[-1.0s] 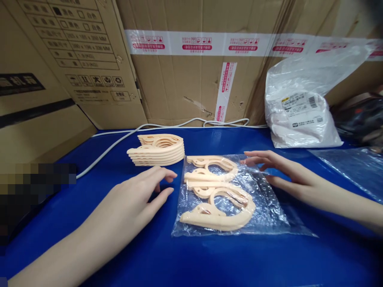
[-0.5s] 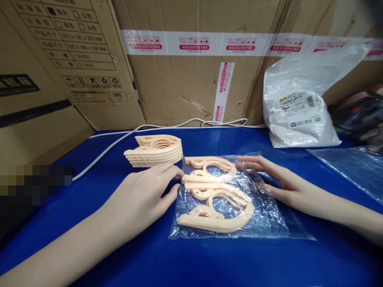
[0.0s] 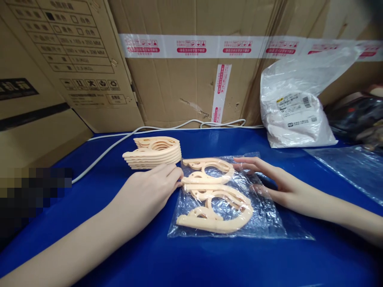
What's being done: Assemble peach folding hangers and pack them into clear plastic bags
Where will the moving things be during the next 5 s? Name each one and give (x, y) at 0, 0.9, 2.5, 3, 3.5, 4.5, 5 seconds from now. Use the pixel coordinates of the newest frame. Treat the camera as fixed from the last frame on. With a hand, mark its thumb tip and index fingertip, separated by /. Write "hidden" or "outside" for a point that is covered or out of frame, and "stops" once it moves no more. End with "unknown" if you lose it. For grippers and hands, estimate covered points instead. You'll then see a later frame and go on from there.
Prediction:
clear plastic bag: (231, 196) (228, 195) (231, 187) stops
peach folding hanger: (216, 210) (215, 208) (211, 199) stops
peach folding hanger: (153, 145) (153, 145) (153, 145) (153, 145) (155, 145) (222, 179) (222, 179)
left hand: (176, 182)/(175, 184) (177, 196)/(186, 181) (163, 146)/(153, 121) (162, 147)/(157, 133) (162, 152)/(155, 134) (220, 205)/(215, 152) (218, 200)/(213, 151)
right hand: (249, 186)/(232, 163) (254, 211)/(236, 172) (252, 159)/(238, 153) (250, 157)/(242, 151) (247, 161)/(239, 157) (244, 172)/(234, 155) (245, 172)/(235, 154)

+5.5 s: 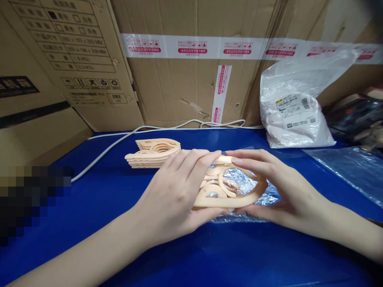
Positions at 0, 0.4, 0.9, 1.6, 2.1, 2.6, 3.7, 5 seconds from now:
clear plastic bag: (239, 191) (239, 191) (233, 185) (231, 186) (233, 186) (245, 187) (219, 177) (205, 140)
peach folding hanger: (206, 164) (206, 164) (206, 164) (206, 164) (206, 164) (206, 164) (207, 158) (200, 130)
peach folding hanger: (211, 198) (211, 198) (211, 198) (211, 198) (211, 198) (211, 198) (193, 186) (201, 147)
peach folding hanger: (227, 182) (279, 145) (277, 169) (223, 180) (212, 178) (198, 170) (211, 173) (201, 138)
left hand: (229, 206)/(222, 156) (218, 221)/(214, 148) (213, 214)/(211, 154) (212, 199)/(214, 158) (211, 198)/(208, 167) (248, 222)/(243, 180) (254, 219)/(252, 211) (215, 164)/(218, 157)
right hand: (241, 208)/(228, 164) (286, 158)/(275, 116) (290, 178)/(267, 142) (253, 187)/(238, 145) (239, 184)/(228, 151) (250, 160)/(245, 141) (241, 190)/(223, 159) (215, 141)/(207, 130)

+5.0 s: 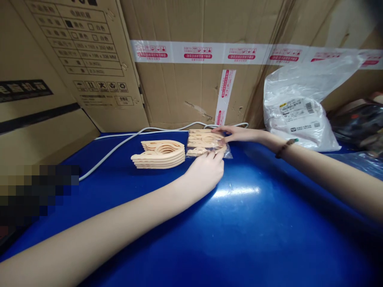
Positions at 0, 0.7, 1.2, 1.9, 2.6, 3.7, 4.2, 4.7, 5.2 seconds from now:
clear plastic bag: (363, 163) (363, 163) (362, 178) (241, 224) (233, 211) (235, 210) (235, 212) stops
left hand: (217, 167)/(221, 159) (223, 168)/(219, 155) (222, 199)/(217, 172) (206, 195)/(215, 180) (208, 230)/(207, 177) unknown
right hand: (218, 144)/(210, 133) (227, 133)/(223, 126) (325, 162)/(330, 173) (242, 198)/(223, 186) (245, 183)/(241, 176) (244, 252)/(207, 193) (246, 254)/(214, 180) (245, 257)/(211, 188) (246, 250)/(213, 192)

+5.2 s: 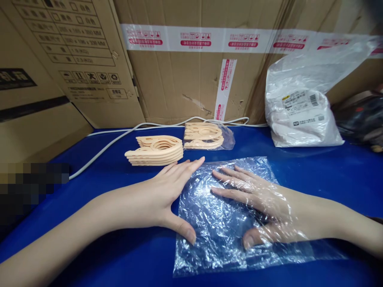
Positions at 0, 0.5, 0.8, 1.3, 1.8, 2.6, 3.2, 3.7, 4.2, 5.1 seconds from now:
clear plastic bag: (238, 214) (233, 212) (228, 207) (228, 207) (230, 209) (235, 234) (235, 234) (227, 215) stops
peach folding hanger: (156, 145) (156, 145) (156, 145) (158, 144) (170, 144) (230, 191) (263, 169) (289, 178) (259, 178) (209, 177)
left hand: (194, 240)/(202, 159) (193, 237)/(199, 155) (183, 168)/(185, 130) (150, 158)/(155, 135) (169, 159)/(170, 131) (233, 223)/(225, 162) (217, 204)/(224, 151) (180, 205)/(163, 198) (179, 205)/(167, 203) (193, 191)/(187, 171)
right hand: (249, 251)/(213, 190) (270, 218)/(237, 185) (266, 213)/(235, 183) (263, 213)/(239, 193) (265, 199)/(259, 202) (248, 232)/(235, 178) (271, 193)/(260, 150) (301, 191)/(276, 162) unknown

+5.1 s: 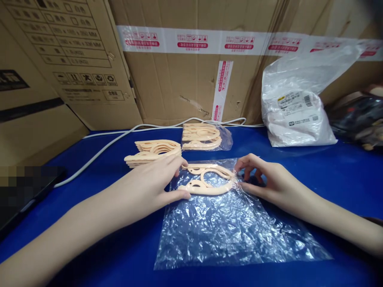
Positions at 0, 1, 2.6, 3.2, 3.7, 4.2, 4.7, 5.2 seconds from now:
clear plastic bag: (226, 214) (227, 213) (231, 222) (225, 213) stops
peach folding hanger: (154, 148) (154, 148) (232, 203) (290, 193) (254, 213) (223, 218) (215, 219) (208, 220)
left hand: (192, 192)/(185, 173) (193, 195)/(195, 169) (237, 237)/(236, 166) (195, 242)/(196, 178) (196, 245)/(195, 176) (194, 254)/(197, 177) (195, 253)/(197, 176) (198, 253)/(198, 178)
right hand: (237, 183)/(237, 173) (242, 179)/(240, 173) (242, 230)/(230, 179) (306, 208)/(276, 174) (284, 233)/(262, 194) (260, 225)/(253, 199) (272, 221)/(255, 201) (274, 222)/(260, 210)

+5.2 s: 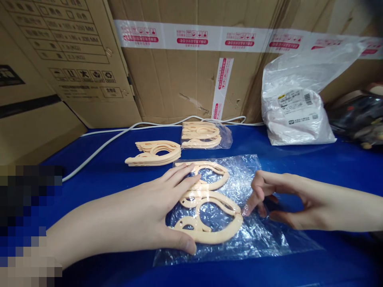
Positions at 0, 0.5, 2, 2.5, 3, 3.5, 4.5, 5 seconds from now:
clear plastic bag: (226, 210) (228, 205) (230, 205) (230, 205) (230, 205) (229, 204) (228, 203) (227, 202)
peach folding hanger: (154, 150) (154, 150) (237, 198) (289, 148) (271, 178) (231, 176) (207, 171) (204, 171)
left hand: (197, 251)/(197, 177) (208, 249)/(200, 174) (236, 232)/(234, 161) (214, 186)/(207, 156) (212, 182)/(207, 156) (191, 168)/(201, 155) (179, 160)/(174, 165) (178, 161)/(174, 165)
right hand: (273, 220)/(260, 208) (265, 193)/(258, 188) (247, 234)/(237, 183) (285, 164)/(280, 136) (280, 188)/(259, 166) (249, 194)/(239, 166) (230, 178)/(232, 161) (226, 182)/(226, 157)

